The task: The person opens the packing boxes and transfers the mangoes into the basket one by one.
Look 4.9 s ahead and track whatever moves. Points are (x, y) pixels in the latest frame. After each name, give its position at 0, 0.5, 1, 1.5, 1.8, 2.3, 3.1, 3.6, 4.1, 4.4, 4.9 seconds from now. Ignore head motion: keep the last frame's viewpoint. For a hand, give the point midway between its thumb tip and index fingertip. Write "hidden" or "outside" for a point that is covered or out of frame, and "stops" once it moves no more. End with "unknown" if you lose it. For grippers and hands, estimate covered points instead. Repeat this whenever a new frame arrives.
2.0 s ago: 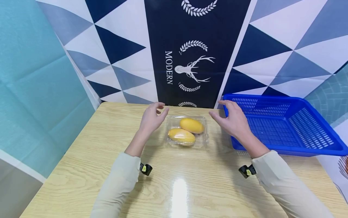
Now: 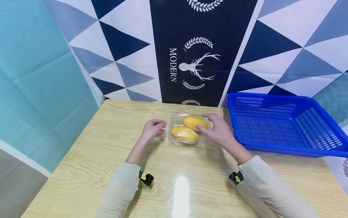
right hand: (205, 121) (200, 123) (194, 126) (188, 128) (184, 131) (181, 132) stops

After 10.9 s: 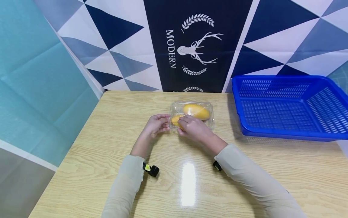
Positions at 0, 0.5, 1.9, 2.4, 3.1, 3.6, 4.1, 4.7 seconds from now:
right hand: (184, 125) (183, 125) (208, 124) (214, 124) (212, 127) stops

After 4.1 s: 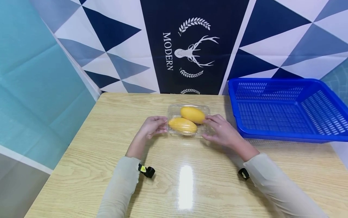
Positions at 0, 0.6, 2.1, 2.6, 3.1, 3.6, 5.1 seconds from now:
left hand: (172, 120) (172, 119) (172, 119) (171, 117) (171, 109) (170, 105) (172, 98)
right hand: (208, 129) (208, 128) (210, 130) (211, 126) (212, 118) (212, 113) (217, 99)

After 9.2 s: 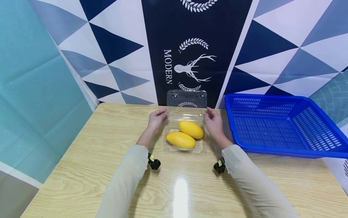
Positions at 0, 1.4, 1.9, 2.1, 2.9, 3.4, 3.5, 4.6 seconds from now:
left hand: (173, 111) (173, 115) (173, 116) (173, 116) (171, 118) (173, 119) (173, 120) (173, 124)
right hand: (212, 110) (210, 114) (210, 115) (210, 116) (212, 117) (212, 119) (212, 119) (204, 121)

